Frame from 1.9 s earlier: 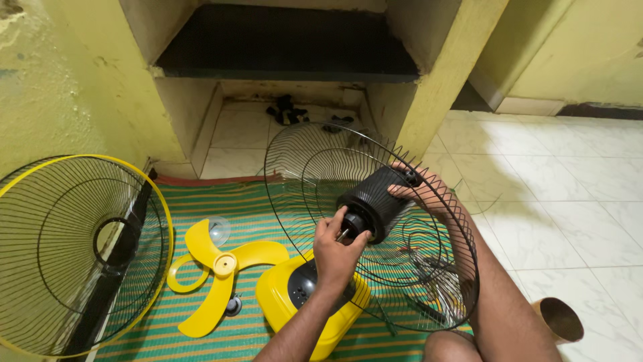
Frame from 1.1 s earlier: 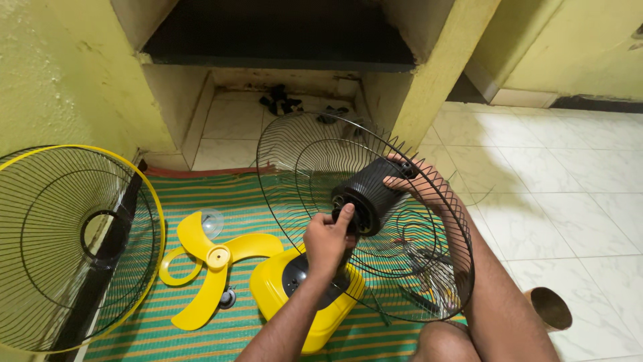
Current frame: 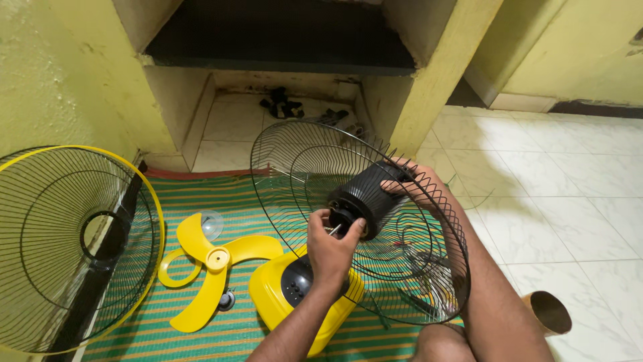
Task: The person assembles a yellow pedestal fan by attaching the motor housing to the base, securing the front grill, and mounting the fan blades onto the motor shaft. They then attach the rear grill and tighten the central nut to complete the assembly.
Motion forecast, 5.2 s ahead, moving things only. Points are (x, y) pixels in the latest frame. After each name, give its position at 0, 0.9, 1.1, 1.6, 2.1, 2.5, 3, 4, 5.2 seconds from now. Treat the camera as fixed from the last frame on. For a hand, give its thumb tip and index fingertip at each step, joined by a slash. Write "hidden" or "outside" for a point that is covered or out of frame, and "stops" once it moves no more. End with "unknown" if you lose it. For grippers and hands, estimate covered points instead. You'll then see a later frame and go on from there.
left hand: (361, 221)/(328, 211) (360, 229)/(329, 215) (353, 218)/(337, 225) (357, 221)/(336, 209) (358, 229)/(334, 208) (358, 221)/(338, 226) (362, 221)/(341, 217) (360, 218)/(341, 225) (369, 237)/(336, 195)

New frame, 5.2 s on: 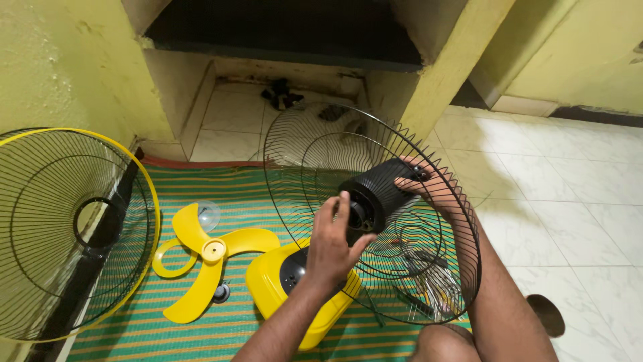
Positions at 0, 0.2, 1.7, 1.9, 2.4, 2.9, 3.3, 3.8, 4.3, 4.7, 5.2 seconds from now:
black wire fan grille: (370, 211) (371, 210) (328, 225) (295, 242) (245, 264) (260, 254) (255, 262) (258, 262) (251, 260) (252, 258) (315, 235)
fan body with black motor and yellow base: (380, 192) (381, 192) (363, 206) (341, 218) (310, 233) (316, 226) (316, 230) (320, 230) (322, 229) (321, 227) (355, 209)
black plastic ring nut: (353, 214) (351, 213) (323, 226) (296, 238) (250, 259) (265, 250) hidden hidden hidden hidden (310, 233)
left hand: (373, 236)/(341, 192) (371, 222)/(345, 213) (345, 257)/(321, 200) (309, 268)/(299, 219) (269, 280)/(269, 252) (279, 272)/(276, 265) (276, 273)/(275, 254) (286, 268)/(283, 271) (291, 270)/(283, 240) (292, 271)/(282, 238) (322, 246)/(313, 207)
right hand: (398, 183)/(401, 161) (399, 182)/(401, 161) (380, 201)/(387, 169) (354, 221)/(371, 178) (332, 243)/(332, 188) (332, 233)/(336, 185) (334, 236)/(336, 187) (339, 237)/(341, 186) (342, 236)/(344, 181) (341, 233)/(349, 182) (375, 203)/(377, 173)

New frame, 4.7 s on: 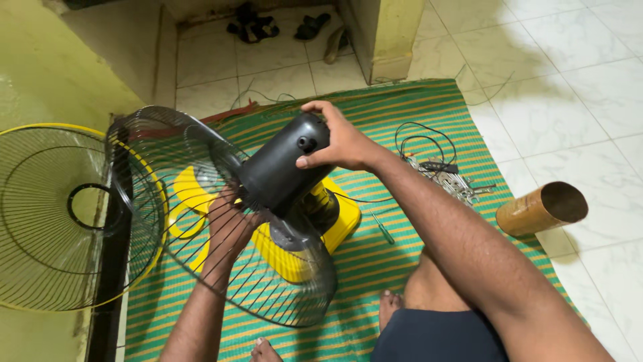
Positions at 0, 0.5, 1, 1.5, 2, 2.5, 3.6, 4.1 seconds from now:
black wire fan grille: (224, 208) (281, 174) (285, 158) (291, 156) (291, 152) (290, 149) (287, 150) (297, 142)
fan body with black motor and yellow base: (284, 164) (324, 136) (328, 127) (312, 128) (315, 125) (317, 121) (323, 113) (323, 113)
black plastic ring nut: hidden (275, 173) (278, 159) (278, 153) (279, 152) (278, 152) (288, 147) (287, 146)
left hand: (269, 213)/(251, 183) (290, 183)/(273, 145) (308, 184)/(256, 125) (310, 178)/(255, 119) (311, 176)/(255, 119) (312, 175)/(253, 119) (305, 156)/(258, 116) (301, 152)/(267, 122)
right hand: (303, 166)/(306, 108) (335, 125)/(340, 90) (352, 110)/(360, 70) (321, 121)/(318, 105) (312, 144)/(307, 127) (312, 144)/(310, 123) (307, 199)/(282, 167) (308, 158)/(276, 126)

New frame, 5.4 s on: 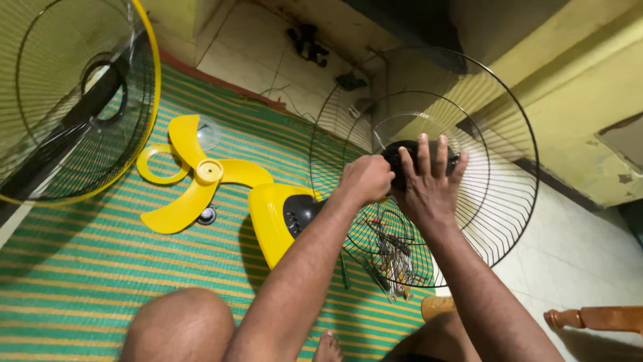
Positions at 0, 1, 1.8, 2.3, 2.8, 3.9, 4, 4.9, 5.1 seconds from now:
black wire fan grille: (422, 167) (413, 163) (407, 171) (444, 172) (423, 185) stops
fan body with black motor and yellow base: (419, 164) (419, 164) (419, 164) (419, 164) (419, 164) (435, 176) stops
black plastic ring nut: (392, 173) (373, 180) (326, 190) (293, 197) (240, 197) stops
left hand: (396, 175)/(386, 177) (375, 180)/(374, 177) (366, 182)/(368, 176) (374, 193)/(372, 175) (355, 243)/(347, 209) (330, 197)/(331, 191) (328, 196)/(329, 190) (324, 186)/(326, 182) (324, 185)/(325, 181)
right hand: (387, 187)/(405, 147) (384, 187)/(398, 156) (389, 181)/(397, 158) (361, 190)/(365, 176) (510, 171)/(472, 166) (472, 170)/(468, 166) (474, 170)/(465, 167) (464, 171)/(454, 169) (465, 173)/(455, 170)

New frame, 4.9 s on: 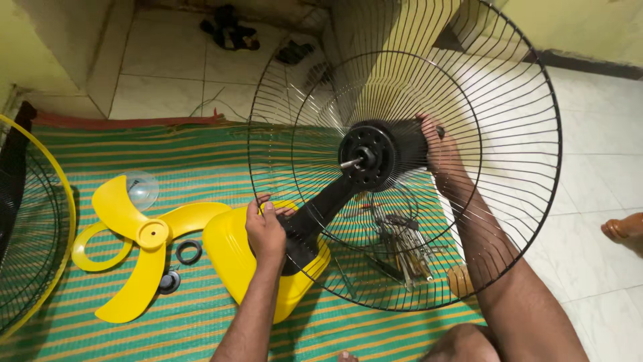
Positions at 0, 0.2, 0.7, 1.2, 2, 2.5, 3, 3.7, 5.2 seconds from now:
left hand: (268, 202)/(271, 195) (268, 200)/(268, 194) (271, 198)/(272, 192) (280, 210)/(278, 206) (323, 212)/(283, 185) (368, 192)/(339, 155) (381, 190)/(350, 155) (378, 187)/(348, 149) (378, 183)/(362, 138)

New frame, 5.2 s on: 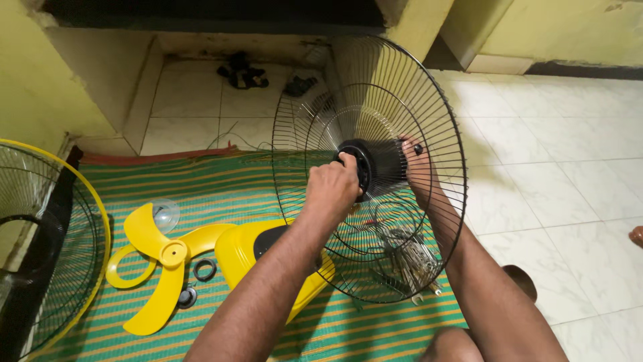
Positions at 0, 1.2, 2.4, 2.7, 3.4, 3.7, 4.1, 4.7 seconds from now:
black wire fan grille: (364, 170) (350, 177) (354, 179) (356, 179) (356, 176) stops
left hand: (361, 194)/(342, 156) (350, 191)/(332, 166) (342, 189)/(332, 162) (342, 189)/(335, 161) (331, 190)/(337, 159) (326, 196)/(336, 158) (332, 190)/(335, 160) (330, 159)/(314, 185)
right hand: (406, 144)/(399, 140) (346, 214)/(349, 190) (360, 182)/(320, 177) (361, 181)/(324, 172) (338, 183)/(319, 179) (335, 184)/(318, 180) (338, 184)/(322, 183) (333, 186)/(326, 188)

